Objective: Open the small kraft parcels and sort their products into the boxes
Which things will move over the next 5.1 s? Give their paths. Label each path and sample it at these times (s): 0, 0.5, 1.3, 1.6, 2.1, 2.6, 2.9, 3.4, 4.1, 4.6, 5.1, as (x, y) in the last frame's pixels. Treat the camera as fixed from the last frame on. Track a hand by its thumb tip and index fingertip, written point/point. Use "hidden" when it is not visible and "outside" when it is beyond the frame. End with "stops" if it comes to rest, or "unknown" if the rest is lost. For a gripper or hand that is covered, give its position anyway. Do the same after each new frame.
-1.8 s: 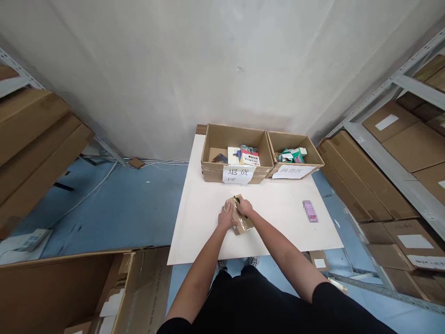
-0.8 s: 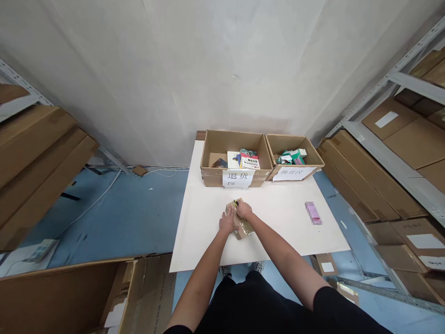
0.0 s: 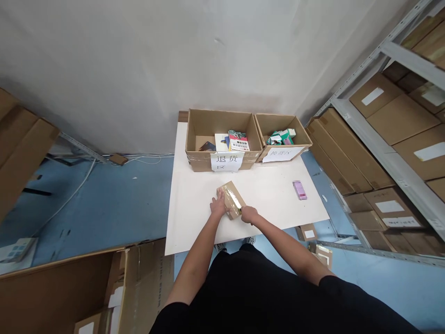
small taped kraft parcel: (232, 199) (238, 197) (243, 197) (243, 198) (246, 198) (256, 198) (252, 197) (253, 195) (257, 198) (251, 200) (251, 200)
black and yellow utility knife: (242, 195) (256, 202) (267, 199) (268, 202) (260, 196) (271, 186) (273, 193) (278, 200) (280, 209) (278, 201) (278, 201)
left hand: (232, 210)/(225, 190) (241, 206)/(230, 194) (249, 205)/(249, 194) (249, 205)/(248, 195) (245, 198)/(238, 189) (251, 208)/(259, 194) (256, 209)/(253, 193) (255, 204)/(253, 195) (255, 199)/(253, 188) (253, 203)/(242, 197) (247, 197)/(245, 206)
right hand: (241, 219)/(240, 214) (252, 204)/(257, 203) (263, 193)/(264, 198) (263, 197)/(264, 201) (256, 198)/(260, 199) (265, 190)/(269, 190) (266, 197)/(271, 196) (275, 195)/(277, 200) (279, 202)/(279, 205) (259, 199)/(262, 191) (255, 194)/(258, 181)

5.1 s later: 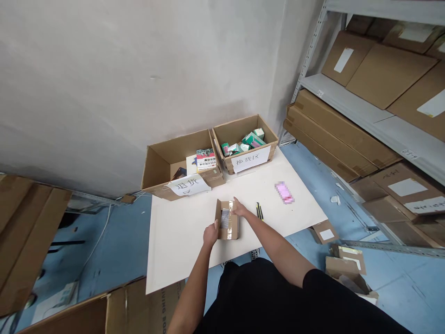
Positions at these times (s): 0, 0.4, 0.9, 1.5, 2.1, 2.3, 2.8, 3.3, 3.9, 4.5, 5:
small taped kraft parcel: (227, 221) (226, 219) (230, 219) (228, 222) (228, 221) (228, 220) (222, 221) (177, 224) (173, 229) stops
colorful orange product pack: hidden hidden hidden hidden (235, 212) (236, 216) (240, 216) (232, 211) (231, 221) (226, 224) (225, 218)
white translucent wrapping sleeve: (225, 220) (225, 220) (225, 220) (225, 220) (227, 218) (226, 218) (214, 221) (195, 217) (213, 217) (231, 216) (224, 222)
left hand: (217, 221)/(220, 229) (214, 221)/(217, 225) (223, 226)/(227, 225) (235, 247)/(231, 238) (233, 240)/(233, 240) (235, 240)/(233, 241) (228, 240)/(229, 241) (183, 243)/(183, 245) (208, 243)/(214, 235) (215, 226)/(214, 225) (214, 217)/(213, 217)
right hand: (230, 213)/(233, 197) (228, 219)/(232, 200) (240, 219)/(235, 214) (235, 211)/(229, 198) (229, 226)/(225, 212) (234, 230)/(226, 211) (227, 222)/(224, 216) (210, 215)/(206, 212) (223, 224)/(222, 220) (229, 236)/(222, 222) (227, 217)/(226, 208)

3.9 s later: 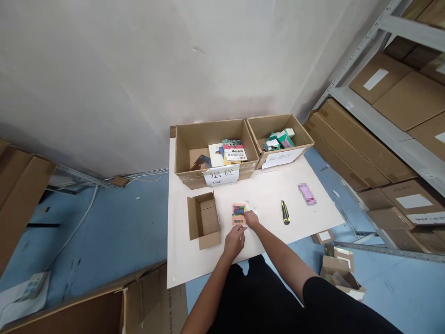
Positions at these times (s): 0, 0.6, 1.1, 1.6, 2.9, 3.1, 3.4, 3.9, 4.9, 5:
colorful orange product pack: (239, 215) (234, 216) (238, 211) (244, 181) (240, 166) (239, 165) (239, 164) (237, 152) stops
white translucent wrapping sleeve: (246, 209) (255, 210) (249, 215) (249, 215) (249, 215) (249, 215) (249, 215) (249, 215) (261, 212) (259, 211)
left hand: (240, 235)/(246, 227) (239, 219)/(236, 217) (247, 209)/(243, 209) (272, 191)/(260, 183) (285, 181)/(274, 169) (270, 174)/(258, 163) (252, 172)/(245, 160) (231, 153)/(225, 144) (261, 226)/(262, 218) (244, 225)/(244, 217)
right hand: (247, 217)/(244, 214) (253, 229)/(244, 216) (257, 211)/(254, 201) (288, 185)/(279, 174) (290, 179)/(277, 171) (278, 170)/(273, 158) (267, 163)/(262, 154) (256, 144)/(255, 138) (263, 213)/(263, 212) (261, 212)/(260, 211)

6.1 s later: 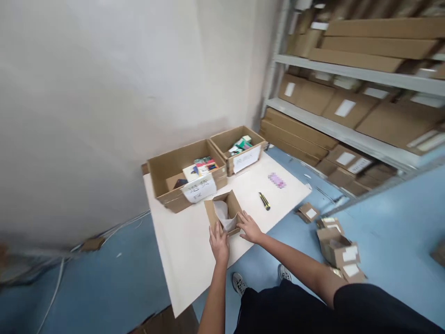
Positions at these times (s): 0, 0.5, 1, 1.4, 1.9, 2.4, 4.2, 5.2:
small taped kraft parcel: (225, 214) (325, 197) (304, 239) stops
left hand: (225, 235)/(229, 232) (308, 215)/(310, 214) (340, 207)/(344, 203) (314, 204)/(316, 197) (238, 256)/(233, 244) outside outside outside
right hand: (242, 235)/(237, 226) (324, 221)/(322, 219) (368, 222)/(367, 216) (337, 211)/(333, 203) (258, 232)/(251, 224) outside outside unknown

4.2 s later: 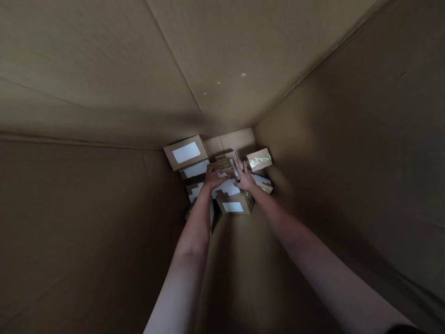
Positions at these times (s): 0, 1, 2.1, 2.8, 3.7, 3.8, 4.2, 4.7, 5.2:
small taped kraft parcel with white label: (225, 170) (279, 249) outside outside outside outside outside outside outside
left hand: (227, 176)/(221, 168) (260, 300)/(279, 241) outside outside outside outside outside outside outside

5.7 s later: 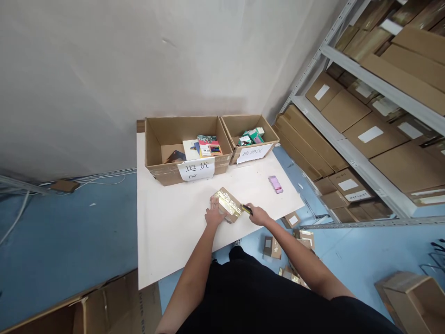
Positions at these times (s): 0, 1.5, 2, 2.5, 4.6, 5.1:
black and yellow utility knife: (248, 211) (249, 201) (242, 196) (244, 183) (249, 197) (245, 201)
small taped kraft parcel with white label: (227, 205) (223, 203) (227, 199) (233, 201) (233, 203) (217, 213)
left hand: (228, 211)/(217, 197) (227, 209)/(224, 201) (227, 208)/(217, 196) (228, 211)/(232, 200) (237, 205)/(224, 201) (213, 216)/(205, 211)
right hand: (249, 216)/(245, 206) (248, 202)/(250, 204) (234, 200)/(239, 197) (238, 190)/(242, 185) (246, 200)/(248, 201) (243, 196)/(242, 200)

